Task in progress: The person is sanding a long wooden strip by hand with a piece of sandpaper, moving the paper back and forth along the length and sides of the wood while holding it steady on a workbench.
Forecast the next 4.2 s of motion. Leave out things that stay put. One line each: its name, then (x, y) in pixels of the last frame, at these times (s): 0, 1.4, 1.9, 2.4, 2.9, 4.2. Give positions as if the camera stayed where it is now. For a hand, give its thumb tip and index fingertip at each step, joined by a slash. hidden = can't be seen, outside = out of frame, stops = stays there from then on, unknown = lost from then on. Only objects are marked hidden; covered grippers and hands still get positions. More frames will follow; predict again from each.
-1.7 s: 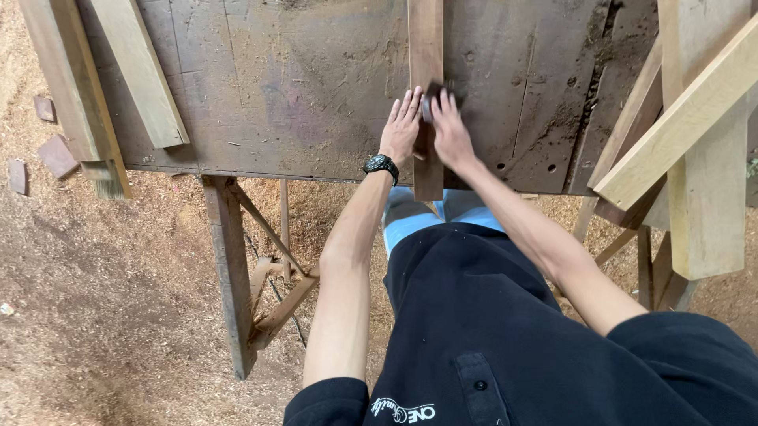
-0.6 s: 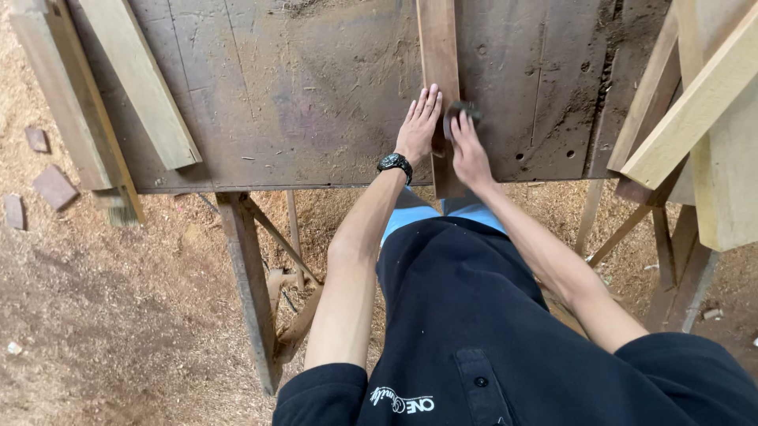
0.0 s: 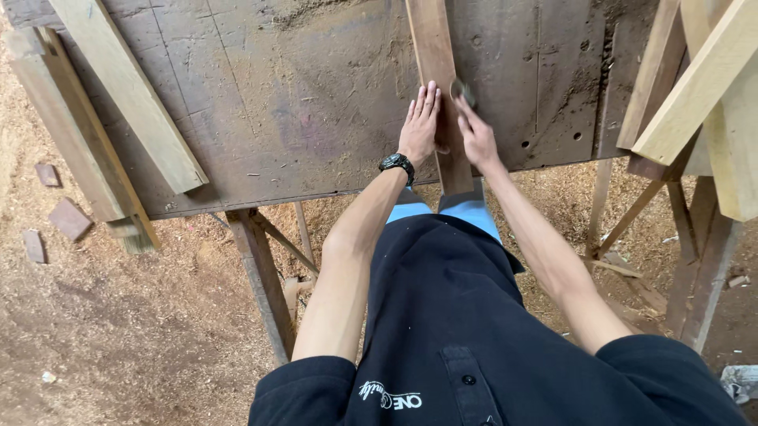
dark brown piece of sandpaper: (462, 96) (455, 107) (459, 124) (463, 126) (462, 124) (459, 147)
left hand: (444, 153)/(435, 92) (428, 125)/(433, 92) (431, 125)/(435, 87) (431, 126)/(439, 84) (439, 126)/(442, 90) (421, 140)/(425, 106)
right hand: (461, 118)/(461, 97) (453, 130)/(448, 110) (456, 145)/(454, 125) (459, 150)/(459, 130) (457, 147)/(457, 127) (456, 166)/(455, 146)

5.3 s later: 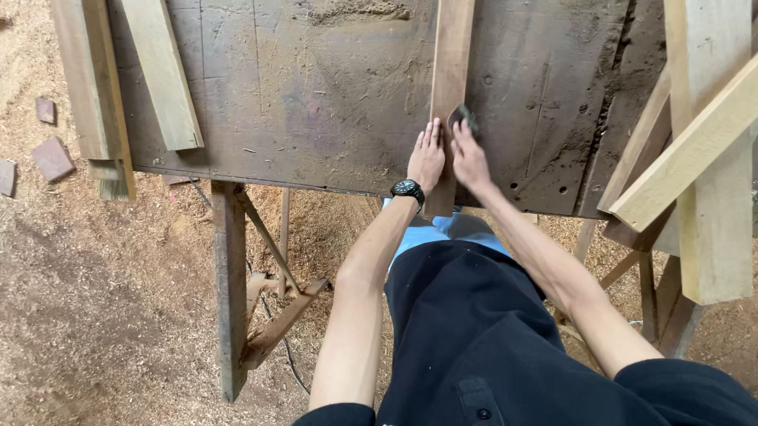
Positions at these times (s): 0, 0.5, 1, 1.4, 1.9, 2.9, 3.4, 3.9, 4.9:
dark brown piece of sandpaper: (463, 122) (447, 136) (432, 104) (434, 93) (449, 91) (448, 108) (450, 122) (443, 123) (427, 99)
left hand: (438, 151)/(440, 127) (416, 154)/(417, 146) (421, 135)/(430, 104) (442, 106)/(435, 83) (464, 110)/(451, 84) (455, 129)/(449, 103) (454, 141)/(454, 116) (449, 140)/(447, 116) (439, 109)/(428, 87)
right hand: (455, 142)/(456, 124) (446, 156)/(438, 136) (435, 133)/(434, 112) (446, 139)/(466, 119) (443, 140)/(472, 118) (442, 140)/(470, 117) (451, 205)/(486, 193) (442, 209)/(472, 196) (533, 269)/(527, 274)

